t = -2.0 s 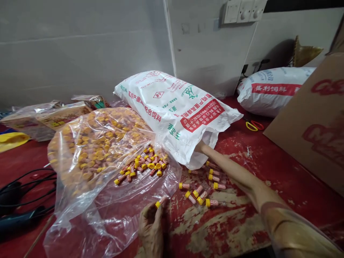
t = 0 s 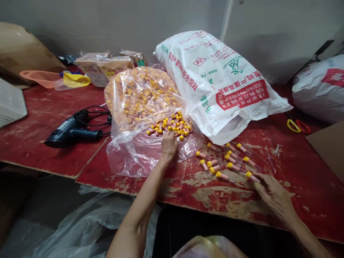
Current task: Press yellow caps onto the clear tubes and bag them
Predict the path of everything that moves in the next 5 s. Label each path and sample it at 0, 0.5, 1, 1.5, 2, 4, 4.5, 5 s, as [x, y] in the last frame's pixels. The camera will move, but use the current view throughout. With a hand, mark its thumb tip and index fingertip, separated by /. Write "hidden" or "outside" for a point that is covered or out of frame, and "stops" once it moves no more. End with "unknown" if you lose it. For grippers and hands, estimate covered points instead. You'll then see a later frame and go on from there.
yellow cap with pink stem: [250, 176] [251, 166] stops
clear plastic tube: [256, 180] [257, 171] stops
yellow cap with pink stem: hidden hidden [176, 152] [203, 170] [227, 197] hidden hidden hidden
clear plastic tube: hidden hidden hidden [215, 170] [233, 200] hidden hidden hidden
left hand: [174, 137]/[177, 136] [176, 133]/[178, 134] [177, 151]/[173, 150] [204, 172]/[199, 168] [221, 200]/[230, 201] [188, 164]/[190, 162] [187, 164]/[190, 162] [188, 161]/[186, 159]
right hand: [254, 183]/[250, 175] [246, 143]/[242, 144] unknown

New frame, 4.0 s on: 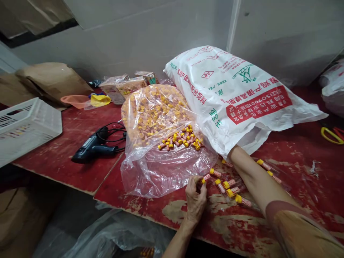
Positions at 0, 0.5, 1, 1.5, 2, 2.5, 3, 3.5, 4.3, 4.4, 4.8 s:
yellow cap with pink stem: [205, 179] [204, 179] [202, 177] [231, 205] [264, 237] [258, 231] [228, 235] [233, 235] hidden hidden hidden
clear plastic tube: hidden hidden hidden [242, 211] [240, 224] [237, 239] [234, 255] [236, 254] hidden hidden hidden
left hand: [202, 183]/[204, 181] [202, 184]/[204, 181] [202, 182]/[200, 177] [230, 209]/[231, 198] [240, 236]/[252, 237] [228, 216]/[225, 207] [229, 228]/[228, 220] [234, 224]/[237, 223] [231, 232]/[231, 227] [233, 233]/[232, 227] [233, 228]/[232, 224]

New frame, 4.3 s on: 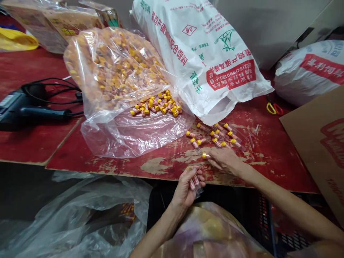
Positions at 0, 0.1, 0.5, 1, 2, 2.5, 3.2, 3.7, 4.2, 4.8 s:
bunch of yellow-capped tubes: [195, 183] [195, 184] [196, 180] [193, 185] [181, 179] [100, 244] hidden hidden hidden hidden
left hand: [198, 169]/[198, 168] [199, 170]/[199, 168] [200, 166]/[199, 167] [191, 169]/[194, 170] [177, 172]/[181, 163] [99, 223]/[106, 222] [110, 195]/[103, 195] [199, 171]/[198, 171] [188, 164]/[186, 162] [190, 163]/[191, 164]
right hand: [209, 158]/[207, 155] [210, 163]/[210, 161] [207, 163]/[210, 165] [203, 142]/[203, 141] [189, 176]/[183, 167] unknown

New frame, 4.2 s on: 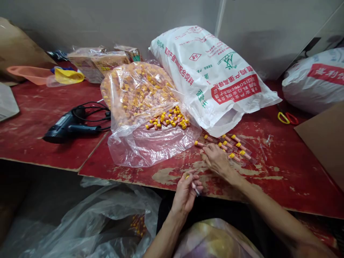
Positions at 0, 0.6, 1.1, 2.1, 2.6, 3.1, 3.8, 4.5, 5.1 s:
bunch of yellow-capped tubes: [193, 186] [197, 187] [195, 185] [197, 186] [201, 187] [201, 187] [133, 216] hidden hidden
left hand: [196, 174]/[195, 172] [199, 173]/[200, 174] [192, 169]/[193, 170] [196, 170]/[199, 171] [200, 174]/[200, 176] [202, 174]/[204, 173] [137, 206]/[137, 198] [135, 208]/[133, 209] [218, 180]/[216, 180]
right hand: [203, 152]/[203, 150] [205, 160]/[209, 162] [198, 166]/[199, 164] [203, 159]/[205, 161] [224, 156]/[225, 157] [217, 162]/[222, 166] [138, 230]/[134, 211] [184, 179]/[182, 181] [232, 165]/[232, 168]

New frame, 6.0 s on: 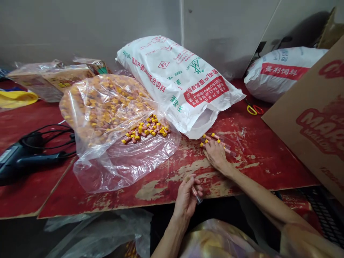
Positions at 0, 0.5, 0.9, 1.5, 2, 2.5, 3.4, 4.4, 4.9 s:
bunch of yellow-capped tubes: [196, 193] [198, 191] [199, 189] [199, 187] [202, 183] [205, 188] [197, 185] [165, 193] hidden
left hand: [196, 176]/[194, 175] [199, 174]/[199, 175] [196, 171]/[196, 172] [199, 177]/[195, 172] [196, 167]/[200, 170] [200, 174]/[202, 176] [192, 175]/[198, 166] [162, 183]/[164, 180] unknown
right hand: [206, 148]/[207, 146] [206, 161]/[206, 162] [199, 177]/[198, 176] [207, 156]/[209, 157] [202, 170]/[201, 170] [228, 155]/[228, 152] [220, 150]/[218, 150] [171, 184]/[168, 182] unknown

